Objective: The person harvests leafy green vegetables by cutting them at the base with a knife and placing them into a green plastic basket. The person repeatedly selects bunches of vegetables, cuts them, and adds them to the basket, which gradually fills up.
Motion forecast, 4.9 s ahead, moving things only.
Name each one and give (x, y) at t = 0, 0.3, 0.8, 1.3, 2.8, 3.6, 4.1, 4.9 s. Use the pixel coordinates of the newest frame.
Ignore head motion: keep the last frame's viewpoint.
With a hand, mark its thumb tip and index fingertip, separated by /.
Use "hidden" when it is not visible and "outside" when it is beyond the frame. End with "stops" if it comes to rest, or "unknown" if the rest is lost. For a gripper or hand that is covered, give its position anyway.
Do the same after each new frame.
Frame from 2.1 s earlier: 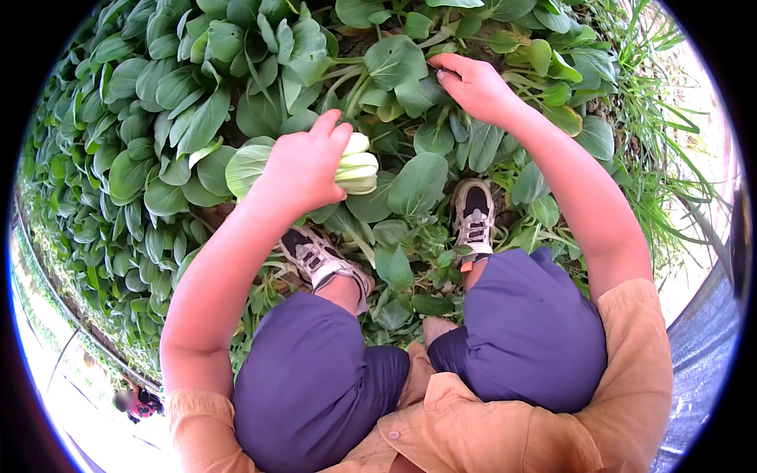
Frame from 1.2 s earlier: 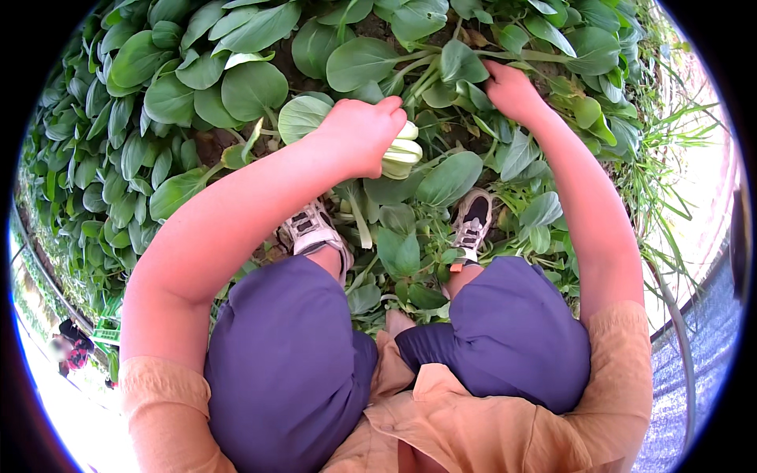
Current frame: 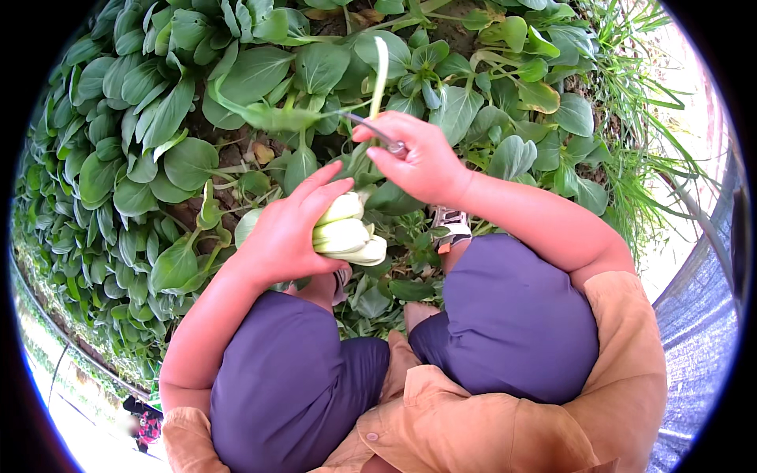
curved knife with wooden handle: (381, 135) (529, 49) (475, 74) (441, 94) outside outside outside (447, 455)
bunch of bok choy: (329, 231) (271, 199) (397, 144) (379, 155) outside outside (267, 449) (262, 423)
left hand: (335, 264)/(346, 182) (279, 243)/(255, 148) (394, 178)/(423, 109) (376, 189)/(401, 132) outside outside (254, 425)/(269, 433) (251, 412)/(258, 411)
right hand: (372, 153)/(361, 139) (495, 57)/(493, 44) (449, 125)/(440, 106) (457, 105)/(452, 101) outside outside outside (383, 458)/(376, 414)

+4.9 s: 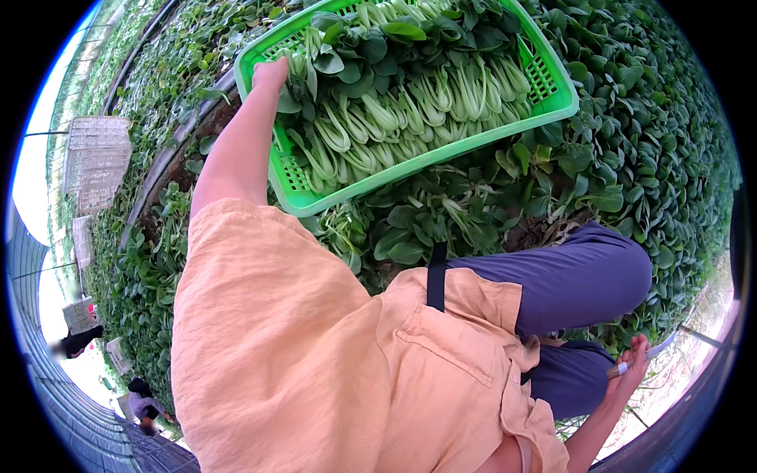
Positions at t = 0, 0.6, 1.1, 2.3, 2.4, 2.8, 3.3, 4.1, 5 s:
curved knife with wooden handle: (641, 357) (632, 347) (631, 345) (626, 353) (629, 355) (632, 351) (631, 356) (624, 355) (665, 311)
bunch of bok choy: (296, 73) (300, 58) (300, 58) (300, 58) (300, 58) (300, 58) (300, 58) (300, 58) hidden
loose yellow-green leaf: hidden hidden hidden (242, 33) (244, 36) (217, 27) hidden hidden hidden
left hand: (283, 57)/(263, 67) (280, 75)/(276, 69) (252, 48)/(252, 48) (270, 30)/(266, 29) (281, 27)/(278, 29) (264, 17)/(274, 20) (261, 8)/(259, 16) (580, 322)/(602, 288) (651, 327)/(644, 322)
right hand: (646, 341)/(642, 335) (638, 331)/(634, 324) (636, 330)/(633, 322) (633, 337)/(628, 332) (634, 338)/(630, 332) (637, 335)/(633, 329) (636, 339)/(632, 332) (637, 342)/(623, 332) (461, 318)/(456, 310)

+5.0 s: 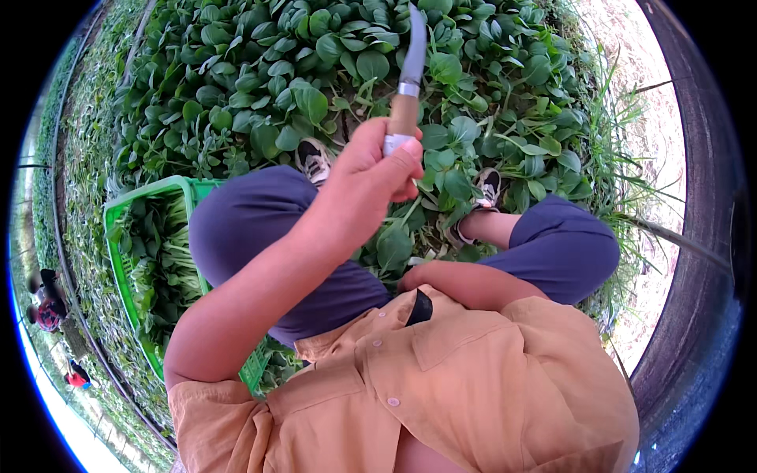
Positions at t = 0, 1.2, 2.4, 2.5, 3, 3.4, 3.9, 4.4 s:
curved knife with wooden handle: (408, 85) outside (607, 76) (602, 89) (519, 121) (514, 96) (522, 119) hidden
left hand: (415, 140)/(420, 137) outside (368, 16)/(375, 20) (364, 23)/(370, 27) (467, 45)/(465, 48) (494, 43)/(494, 46) (463, 54)/(468, 55) (547, 104)/(555, 103)
right hand: (406, 296)/(401, 293) (401, 220)/(401, 222) (603, 67)/(594, 73) (599, 83)/(591, 88) (514, 126)/(515, 131) (508, 95)/(509, 98) (516, 114)/(511, 116) (508, 92)/(516, 90)

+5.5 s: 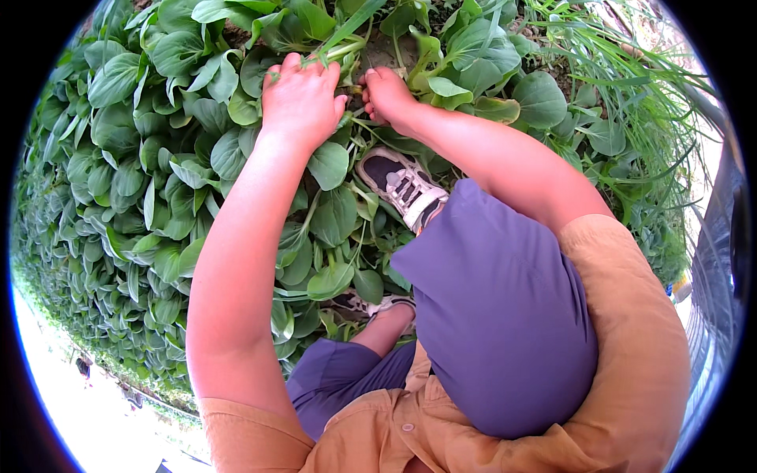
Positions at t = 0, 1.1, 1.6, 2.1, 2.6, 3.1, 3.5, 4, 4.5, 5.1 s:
curved knife with wooden handle: (362, 85) (519, 114) (424, 115) (360, 123) (369, 86) (364, 94) (419, 70) (436, 59) (400, 154) (381, 104)
bunch of bok choy: (325, 57) (428, 83) (392, 93) (289, 113) (280, 111) (289, 120) (343, 203) (271, 268) (334, 199) (200, 244)
bok choy plant: hidden hidden hidden (299, 37) (299, 37) (299, 37) (334, 62) (339, 97) (304, 173) (208, 223)
left hand: (333, 100)/(329, 68) (455, 187)/(470, 138) (438, 115)/(445, 100) (300, 118)/(310, 82) (298, 110)/(298, 74) (304, 123)/(309, 78) (356, 196)/(364, 143) (306, 252)/(273, 220) (376, 200)/(328, 140) (148, 265)/(154, 219)
right hand: (368, 71)/(360, 83) (466, 126)/(482, 109) (423, 122)/(417, 116) (373, 133)/(365, 123) (363, 76)/(358, 87) (358, 76)/(353, 93) (413, 48)/(397, 58) (413, 72)/(402, 70) (361, 208)/(346, 163) (362, 118)/(359, 124)

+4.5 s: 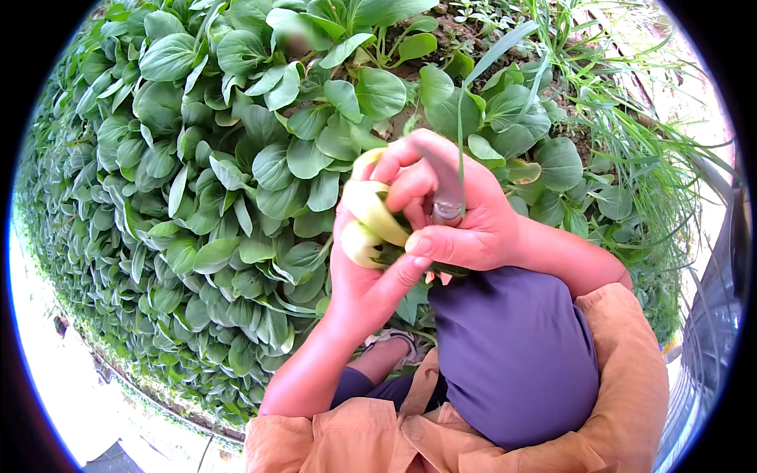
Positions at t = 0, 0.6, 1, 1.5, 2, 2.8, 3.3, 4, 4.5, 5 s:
curved knife with wooden handle: (446, 203) (425, 152) (428, 130) (409, 141) (431, 181) (380, 138) (416, 127) hidden hidden (380, 93)
bunch of bok choy: (369, 231) (225, 244) (261, 269) (397, 251) (375, 213) (309, 200) (316, 212) (322, 215) stops
bok choy plant: (378, 207) (234, 226) (270, 255) (394, 245) (373, 205) hidden hidden hidden hidden hidden
left hand: (412, 239)/(376, 176) (168, 251)/(183, 209) (219, 283)/(221, 221) (409, 266)/(421, 228) (392, 223)/(380, 183) (327, 203)/(328, 171) (331, 212)/(335, 176) (334, 212)/(337, 183) (335, 216)/(337, 184) (336, 220)/(333, 183)
right hand: (405, 245)/(398, 202) (406, 161)/(401, 165) (417, 132)/(411, 125) (402, 142)/(400, 129) (424, 197)/(419, 179) (388, 146)/(386, 138) (412, 113)/(398, 117) (392, 120)/(389, 115) (387, 110)/(390, 106) (389, 110)/(388, 109)

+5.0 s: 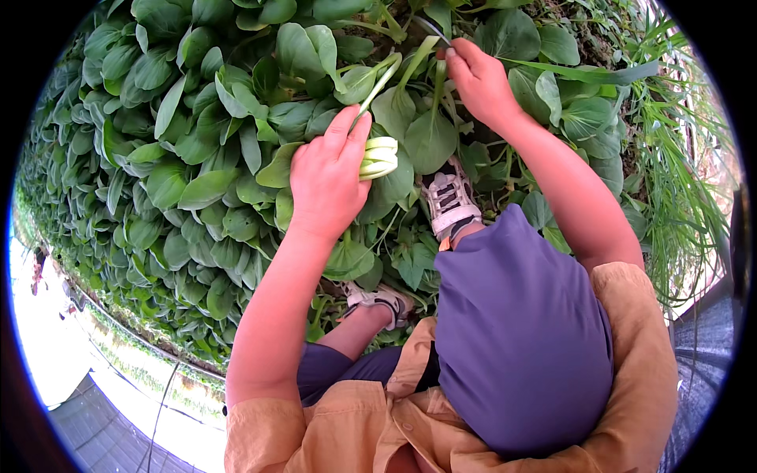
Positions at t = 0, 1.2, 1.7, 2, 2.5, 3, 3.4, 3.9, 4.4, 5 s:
curved knife with wooden handle: (440, 35) (393, 73) (388, 71) (389, 75) (475, 71) (456, 100) (364, 94) (394, 100) (355, 70) (315, 105)
bunch of bok choy: (343, 162) (356, 140) (357, 164) (352, 166) (280, 188) (407, 229) (308, 160) (284, 139) (252, 174) (252, 192)
small bok choy plant: (426, 106) (426, 106) (426, 106) (426, 106) (415, 136) (417, 213) hidden hidden hidden hidden
left hand: (358, 164)/(366, 121) (360, 149)/(363, 103) (360, 177)/(360, 132) (358, 182)/(355, 138) (295, 173)/(281, 125) (420, 231)/(412, 177) (305, 178)/(310, 133) (285, 155)/(293, 102) (256, 196)/(252, 141) (261, 209)/(249, 162)
right hand: (446, 57)/(443, 55) (410, 80)/(407, 68) (409, 79)/(406, 76) (405, 86)/(403, 76) (435, 66)/(428, 51) (449, 101)/(437, 91) (379, 124)/(362, 113) (391, 114)/(388, 101) (364, 87)/(356, 78) (324, 108)/(324, 107)

